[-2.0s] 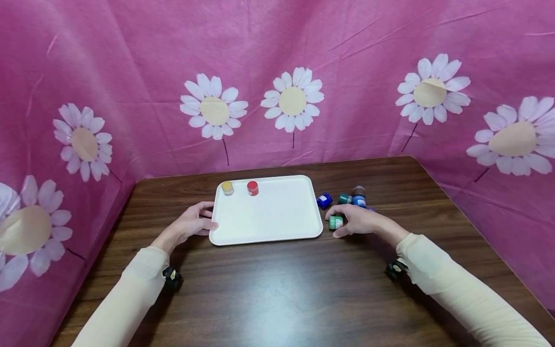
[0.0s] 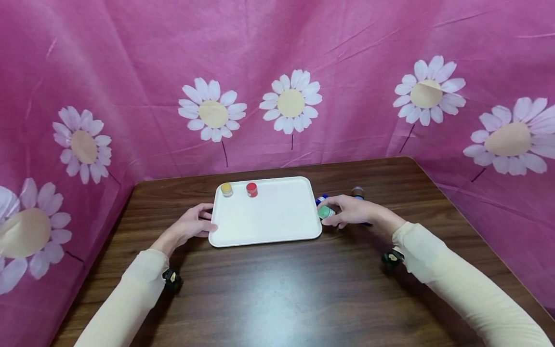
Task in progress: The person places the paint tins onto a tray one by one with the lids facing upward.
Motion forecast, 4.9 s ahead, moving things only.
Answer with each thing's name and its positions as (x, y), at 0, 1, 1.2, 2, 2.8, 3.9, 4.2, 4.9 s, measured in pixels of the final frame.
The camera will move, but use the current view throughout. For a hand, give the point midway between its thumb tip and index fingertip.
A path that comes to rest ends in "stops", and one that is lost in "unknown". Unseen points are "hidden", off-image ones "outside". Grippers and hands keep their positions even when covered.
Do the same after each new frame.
light green paint tin: (326, 213) (302, 191) (297, 189) (285, 183) (281, 185) stops
right hand: (326, 218) (301, 194) (297, 191) (285, 185) (280, 186) stops

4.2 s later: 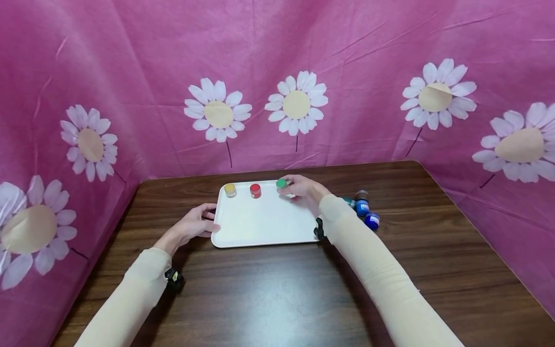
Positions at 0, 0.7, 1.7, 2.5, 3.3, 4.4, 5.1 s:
right hand: (283, 188) (283, 189) (286, 190) (296, 186) (334, 189) (386, 217) (381, 224)

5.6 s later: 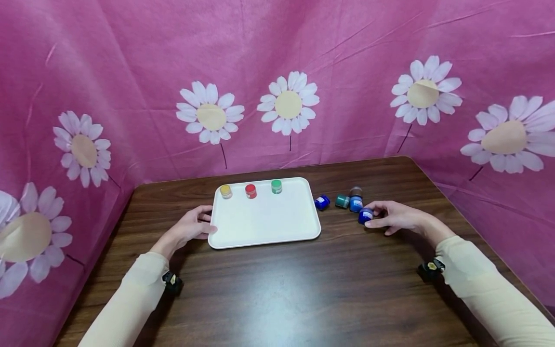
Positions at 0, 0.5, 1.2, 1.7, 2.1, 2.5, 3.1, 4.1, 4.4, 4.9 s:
dark blue paint tin: (365, 216) (365, 216) (366, 215) (366, 215) (367, 203) (363, 197) (351, 193) (326, 185) (319, 183) (307, 180)
right hand: (372, 220) (372, 219) (373, 218) (374, 216) (374, 205) (370, 199) (360, 195) (332, 186) (325, 184) (311, 180)

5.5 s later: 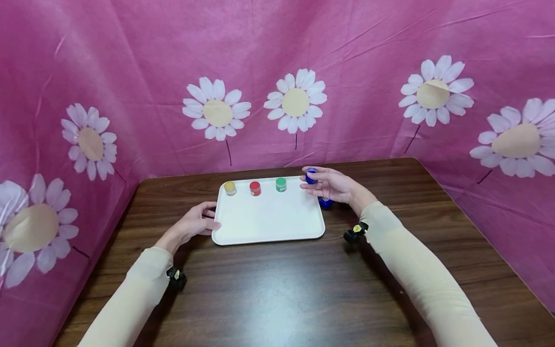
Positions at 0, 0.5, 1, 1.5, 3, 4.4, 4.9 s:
dark blue paint tin: (311, 176) (308, 177) (304, 177) (304, 177) (301, 181) stops
right hand: (312, 172) (310, 172) (305, 176) (304, 177) (302, 182) stops

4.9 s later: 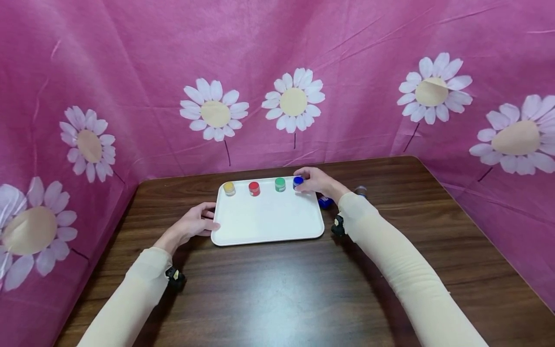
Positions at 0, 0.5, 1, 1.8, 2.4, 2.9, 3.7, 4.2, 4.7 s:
right hand: (300, 182) (313, 180) (332, 187) (370, 198) (365, 212) (364, 214) (364, 214) (365, 213) (363, 207)

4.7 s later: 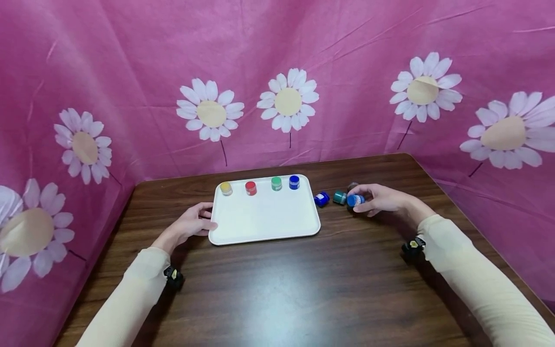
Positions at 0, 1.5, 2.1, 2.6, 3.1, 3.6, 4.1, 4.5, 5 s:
light blue paint tin: (356, 201) (276, 182) (242, 188) (232, 198) (233, 201) (229, 205) (228, 209) stops
right hand: (358, 204) (277, 185) (243, 190) (231, 200) (231, 203) (229, 207) (230, 211) stops

